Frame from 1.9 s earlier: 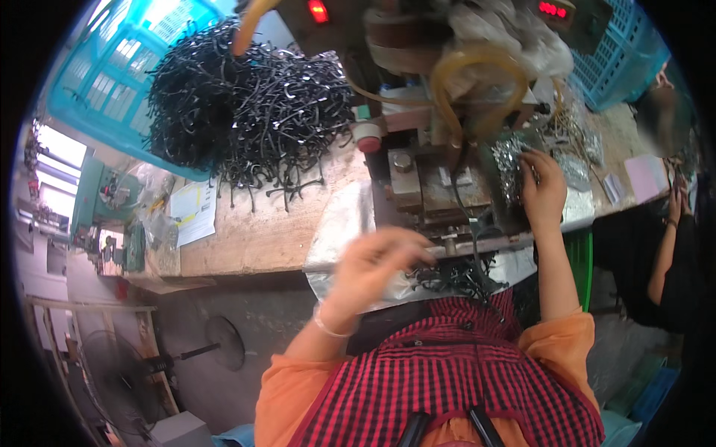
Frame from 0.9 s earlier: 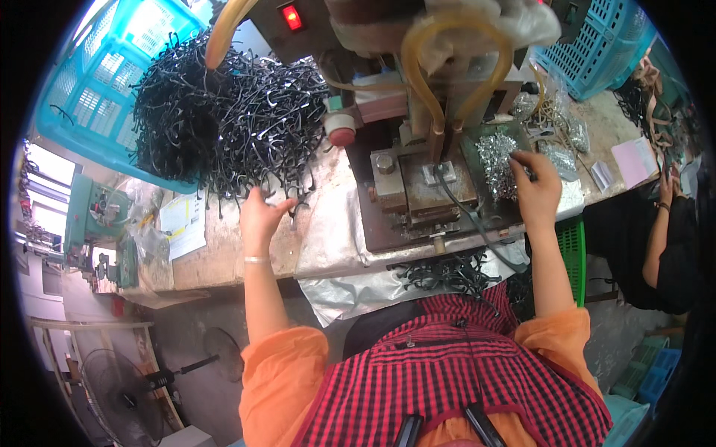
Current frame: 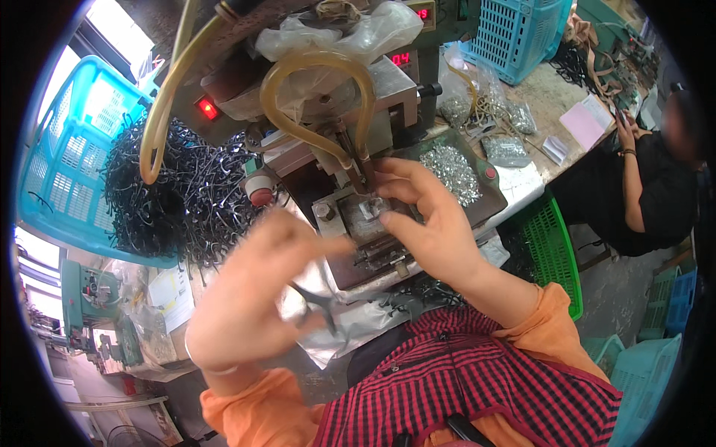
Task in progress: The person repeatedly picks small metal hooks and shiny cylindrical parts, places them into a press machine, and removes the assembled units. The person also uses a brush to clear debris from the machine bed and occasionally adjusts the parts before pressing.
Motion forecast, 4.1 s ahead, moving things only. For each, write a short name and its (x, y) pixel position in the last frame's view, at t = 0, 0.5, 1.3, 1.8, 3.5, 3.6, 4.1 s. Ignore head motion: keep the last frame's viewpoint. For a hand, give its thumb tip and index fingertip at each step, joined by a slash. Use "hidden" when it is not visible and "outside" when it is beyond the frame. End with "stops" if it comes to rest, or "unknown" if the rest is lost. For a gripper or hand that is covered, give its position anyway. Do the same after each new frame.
black curved plastic part: (317, 302) (374, 328) (384, 228) (404, 248) hidden hidden hidden
left hand: (335, 316)/(341, 246) (370, 341)/(367, 307) (389, 264)/(413, 250) (369, 275)/(369, 267) (373, 263)/(378, 260) (391, 256)/(406, 255) (392, 256)/(402, 249)
right hand: (378, 211)/(378, 166) (459, 194)/(465, 185) (462, 165)/(465, 159) (462, 167)/(462, 159) (453, 187)/(452, 173) (458, 182)/(461, 174) (432, 178)/(431, 167)

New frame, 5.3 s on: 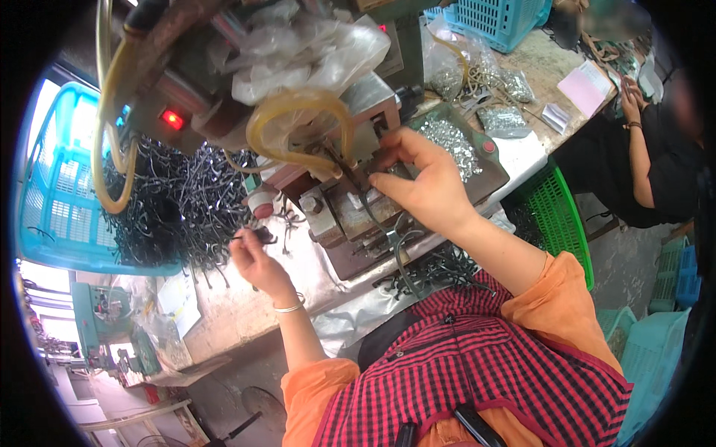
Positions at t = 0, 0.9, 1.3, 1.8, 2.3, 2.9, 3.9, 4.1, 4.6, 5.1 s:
black curved plastic part: (248, 238) (366, 198) (389, 193) (388, 232) hidden hidden hidden hidden hidden hidden
black curved plastic part: hidden hidden hidden hidden hidden (225, 225) (366, 205) (364, 206) (399, 239) (399, 239)
left hand: (249, 233)/(252, 231) (386, 242)/(403, 227) (400, 247)/(409, 222) (222, 255)/(216, 255) (227, 241)/(226, 245) (243, 215)/(226, 206) (391, 242)/(401, 240) (393, 243)/(399, 239) (248, 243)/(244, 238) (261, 211)/(259, 206)
right hand: (378, 179)/(374, 147) (448, 155)/(453, 148) (467, 140)/(463, 133) (419, 161)/(418, 152) (425, 180)/(420, 174) (356, 186)/(362, 145) (449, 154)/(451, 148) (427, 172)/(420, 160) (442, 145)/(438, 137) (456, 171)/(454, 162)

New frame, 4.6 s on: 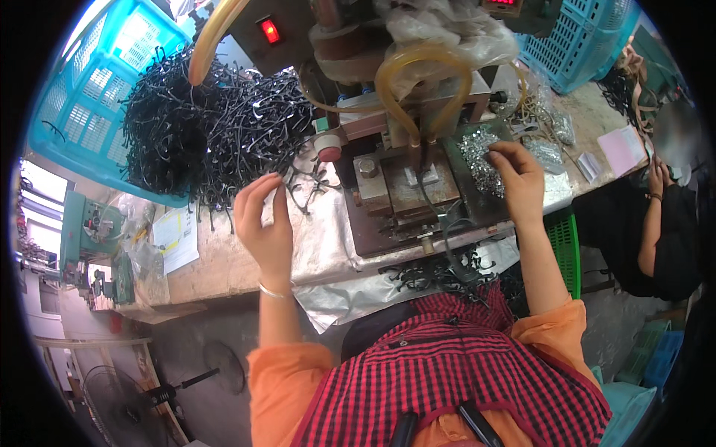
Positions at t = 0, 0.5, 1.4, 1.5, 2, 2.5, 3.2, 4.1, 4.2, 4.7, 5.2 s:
black curved plastic part: hidden (289, 170) (286, 145) (313, 218) hidden hidden hidden hidden hidden hidden hidden
black curved plastic part: hidden hidden hidden hidden hidden hidden hidden (308, 218) (399, 202) (416, 183) (429, 224)
left hand: (279, 189)/(279, 181) (295, 164)/(295, 159) (300, 141)/(294, 136) (328, 199)/(325, 207) (417, 232)/(434, 229) (399, 246)/(392, 223) (268, 172)/(268, 163) (360, 205)/(346, 191) (399, 236)/(408, 233) (437, 230)/(450, 228) (300, 199)/(306, 188)
right hand: (492, 156)/(490, 148) (501, 183)/(500, 175) (423, 170)/(431, 123) (440, 189)/(437, 136) (488, 162)/(490, 158) (485, 162)/(492, 155) (496, 185)/(496, 175) (445, 195)/(439, 146) (487, 173)/(490, 154) (479, 166)/(482, 159) (506, 168)/(504, 160)

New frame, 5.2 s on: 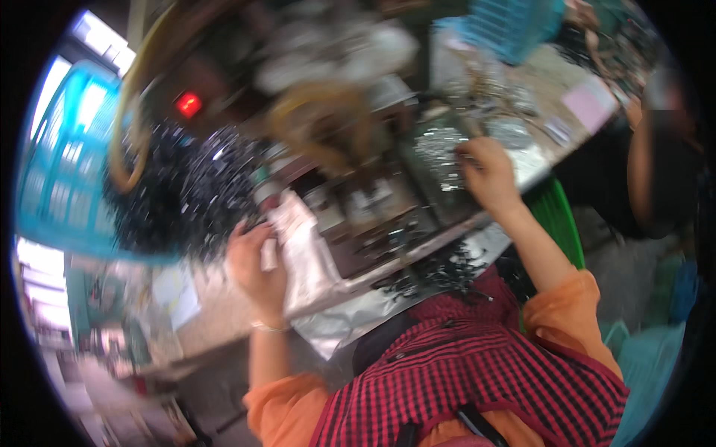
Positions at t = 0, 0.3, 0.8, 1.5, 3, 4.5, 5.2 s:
black curved plastic part: hidden hidden hidden (239, 189) (433, 218) hidden hidden
black curved plastic part: hidden hidden hidden hidden hidden (373, 228) (372, 208)
left hand: (271, 239)/(273, 228) (261, 229)/(267, 223) (249, 215)/(243, 210) (258, 184)/(231, 183) (277, 160)/(278, 158) (403, 263)/(401, 264) (405, 241)/(407, 235)
right hand: (466, 158)/(462, 150) (437, 156)/(434, 148) (395, 167)/(394, 147) (371, 179)/(374, 144) (436, 151)/(439, 147) (470, 180)/(475, 170) (432, 171)/(425, 158)

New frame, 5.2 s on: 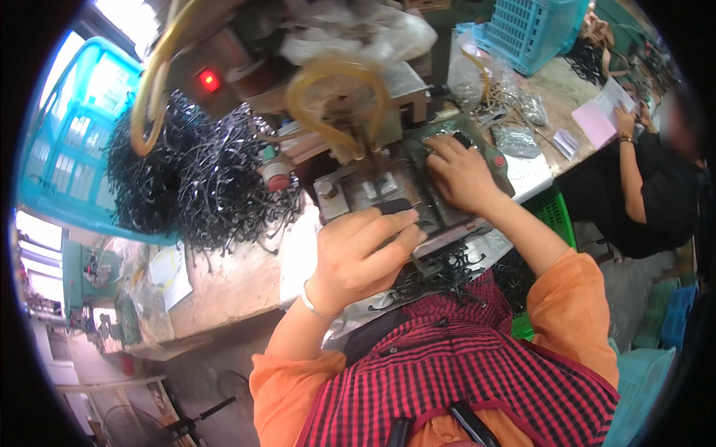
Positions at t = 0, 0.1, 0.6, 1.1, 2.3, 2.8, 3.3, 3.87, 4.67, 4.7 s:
black curved plastic part: (383, 201) (389, 201) (409, 232) (409, 232) hidden hidden hidden hidden hidden hidden
black curved plastic part: hidden hidden hidden hidden (387, 196) (418, 227) (418, 227) hidden hidden hidden
black curved plastic part: hidden hidden hidden hidden hidden hidden hidden (235, 212) (294, 269) (274, 273)
left hand: (411, 238)/(414, 231) (414, 242)/(420, 232) (260, 210)/(265, 199) (258, 204)/(258, 204) (401, 242)/(416, 235) (272, 208)/(266, 201) (276, 187)/(278, 194) (255, 194)/(241, 196) (335, 260)/(323, 251) (293, 274)/(280, 259)
right hand: (442, 173)/(436, 159) (450, 161)/(442, 146) (436, 161)/(433, 151) (431, 176)/(429, 163) (456, 161)/(459, 154) (479, 165)/(480, 156) (481, 178)/(482, 171) (385, 175)/(390, 142) (433, 168)/(435, 160) (415, 175)/(417, 167)

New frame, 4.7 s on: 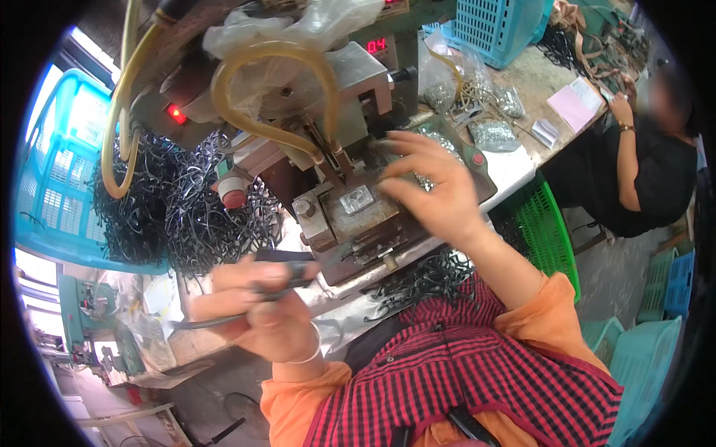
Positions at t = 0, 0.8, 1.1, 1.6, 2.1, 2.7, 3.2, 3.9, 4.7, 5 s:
black curved plastic part: (252, 306) (360, 210) (359, 213) (382, 242) (382, 242) hidden hidden hidden hidden hidden
black curved plastic part: hidden hidden hidden hidden hidden (207, 223) (358, 214) (375, 253) stops
black curved plastic part: hidden hidden hidden hidden hidden hidden hidden hidden (248, 243) (210, 223)
left hand: (270, 305)/(258, 291) (390, 258)/(394, 245) (389, 253)/(395, 249) (215, 273)/(204, 269) (237, 262)/(226, 267) (206, 215)/(196, 202) (385, 258)/(390, 252) (219, 258)/(213, 249) (225, 235)/(229, 236) (228, 207)/(205, 211)
right hand: (387, 185)/(389, 176) (448, 150)/(448, 144) (422, 161)/(417, 153) (442, 162)/(441, 153) (406, 183)/(404, 173) (350, 192)/(354, 151) (443, 159)/(448, 155) (455, 172)/(453, 162) (368, 181)/(371, 138) (354, 188)/(358, 139)

